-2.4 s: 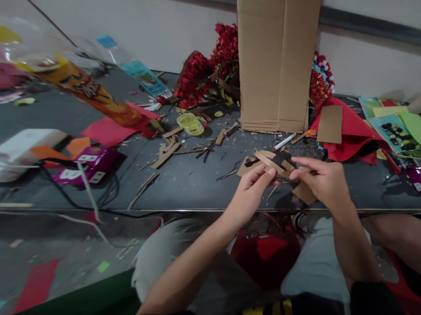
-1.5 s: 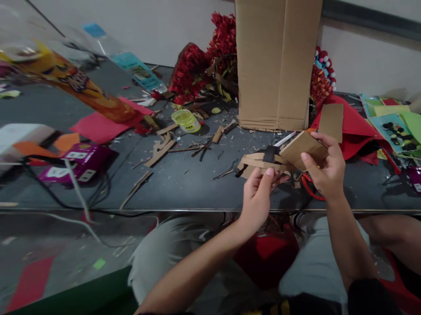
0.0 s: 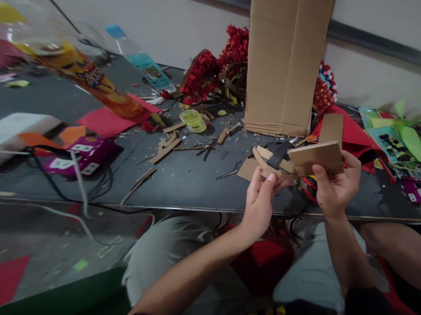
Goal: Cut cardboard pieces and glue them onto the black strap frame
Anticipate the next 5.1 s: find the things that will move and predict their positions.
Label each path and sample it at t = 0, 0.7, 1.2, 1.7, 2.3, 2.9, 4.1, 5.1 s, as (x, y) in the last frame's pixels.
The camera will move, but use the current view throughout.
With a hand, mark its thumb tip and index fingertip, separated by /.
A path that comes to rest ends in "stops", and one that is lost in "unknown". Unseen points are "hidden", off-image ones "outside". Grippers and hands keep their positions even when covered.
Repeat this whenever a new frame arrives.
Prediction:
curved cardboard frame with black strap: (275, 159) (271, 159) (268, 159) (265, 158) (268, 154) (267, 153) (264, 154) (259, 138)
small printed cardboard rectangle: (316, 158) (310, 163) (306, 167) (301, 164) (316, 160) (319, 166) (303, 167) (302, 154)
left hand: (276, 171)/(276, 166) (273, 166)/(279, 163) (271, 167)/(276, 163) (269, 166)/(275, 165) (262, 160)/(271, 157) (261, 161)/(272, 159) (263, 163)/(272, 162) (262, 156)/(265, 158)
right hand: (312, 167)/(333, 152) (305, 171)/(323, 161) (300, 174)/(316, 164) (298, 172)/(311, 161) (313, 166)/(325, 157) (315, 171)/(331, 163) (299, 174)/(316, 164) (304, 160)/(312, 151)

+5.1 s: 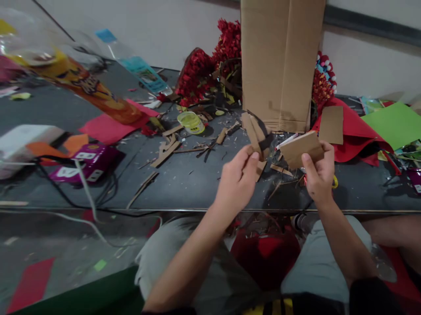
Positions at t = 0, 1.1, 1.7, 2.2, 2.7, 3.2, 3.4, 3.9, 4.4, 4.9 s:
curved cardboard frame with black strap: (257, 136) (263, 143) stops
small printed cardboard rectangle: (301, 150) (275, 169) (275, 167) (247, 149) (252, 159) (268, 171) hidden hidden hidden hidden
blue hot glue gun: hidden (327, 151) (327, 139) (333, 121) (331, 137) (319, 139) (304, 147) (292, 152) (292, 153) (296, 149)
plain cardboard rectangle: (332, 124) (332, 124) (332, 124) (315, 124) (320, 120) stops
left hand: (261, 153)/(264, 155) (273, 168)/(268, 169) (269, 166)/(266, 166) (238, 150)/(235, 150) (252, 160)/(242, 151) (275, 164)/(275, 163) (291, 162)/(290, 159) (290, 157)/(289, 157) (288, 156)/(285, 159) (281, 154)/(279, 158)
right hand: (305, 155)/(313, 146) (332, 162)/(331, 157) (324, 146)/(327, 144) (330, 139)/(323, 134) (314, 148)/(324, 146) (316, 150)/(313, 150) (303, 158)/(299, 156) (294, 164)/(292, 156) stops

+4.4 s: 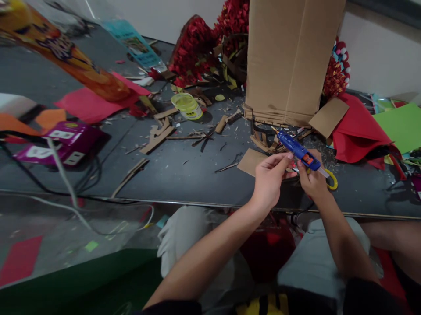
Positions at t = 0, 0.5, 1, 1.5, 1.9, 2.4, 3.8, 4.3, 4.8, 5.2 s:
blue hot glue gun: (299, 151) (304, 147) (300, 145) (294, 148) (294, 149) (304, 143) (311, 141) (373, 134) (386, 134) (378, 129)
left hand: (296, 155)/(292, 157) (289, 151)/(285, 155) (293, 155)/(292, 153) (289, 155)/(290, 155) (289, 154)/(289, 160) (290, 158)/(288, 159) (252, 137)/(252, 139) unknown
right hand: (299, 163)/(298, 155) (302, 161)/(300, 153) (299, 159)/(297, 153) (295, 161)/(295, 152) (295, 161)/(294, 152) (302, 158)/(298, 156) (307, 155)/(304, 150) (359, 141)/(357, 141) (370, 142)/(369, 141) (364, 141)/(363, 138)

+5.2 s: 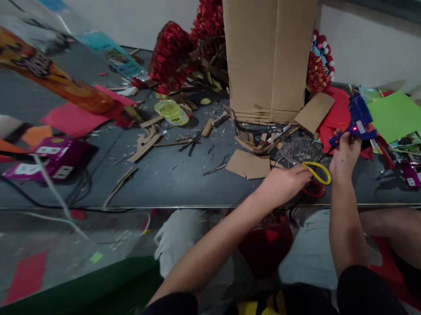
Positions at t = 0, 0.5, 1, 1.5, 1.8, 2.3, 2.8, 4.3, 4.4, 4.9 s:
small printed cardboard rectangle: (259, 167) (259, 167) (259, 167) (261, 166) (258, 161) (276, 158) (270, 154) (267, 159) stops
blue hot glue gun: (359, 120) (359, 123) (398, 124) (378, 120) (357, 121) (350, 124) (345, 128) (326, 148) stops
scissors with red and yellow handles: (310, 175) (313, 175) (315, 162) (306, 167) stops
left hand: (301, 177)/(305, 174) (316, 178)/(315, 176) (316, 168)/(317, 164) (271, 174)/(268, 162) (260, 173)/(258, 155) (279, 156)/(274, 152) (270, 157)/(272, 154) (268, 161)/(272, 156) stops
right hand: (347, 132)/(347, 130) (351, 130)/(348, 134) (404, 132)/(381, 140) (365, 130)/(364, 136) (338, 135)/(346, 136) (334, 140)/(342, 134) (326, 141)/(336, 136) (314, 157)/(325, 154) stops

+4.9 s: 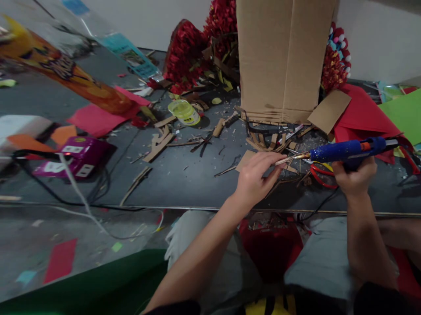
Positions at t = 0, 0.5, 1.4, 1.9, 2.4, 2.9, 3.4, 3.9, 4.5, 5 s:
blue hot glue gun: (347, 151) (349, 150) (350, 150) (355, 147) (349, 150) stops

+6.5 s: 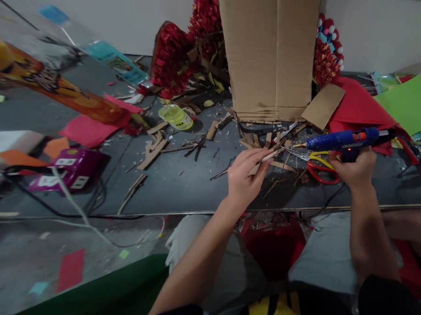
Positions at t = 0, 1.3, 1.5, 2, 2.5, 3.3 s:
small printed cardboard rectangle: (268, 157) (268, 158) (268, 158) (270, 157) (262, 145) (245, 135)
blue hot glue gun: (344, 141) (344, 139) (343, 138) (341, 140) (359, 124) (313, 148)
left hand: (270, 159)/(273, 155) (269, 159)/(273, 154) (269, 159)/(273, 155) (268, 159)/(273, 154) (259, 151)/(259, 150) (242, 142)/(240, 137)
right hand: (330, 151)/(341, 145) (333, 151)/(341, 144) (333, 151)/(341, 143) (332, 151)/(340, 142) (342, 138)/(359, 132) (317, 155)/(319, 152)

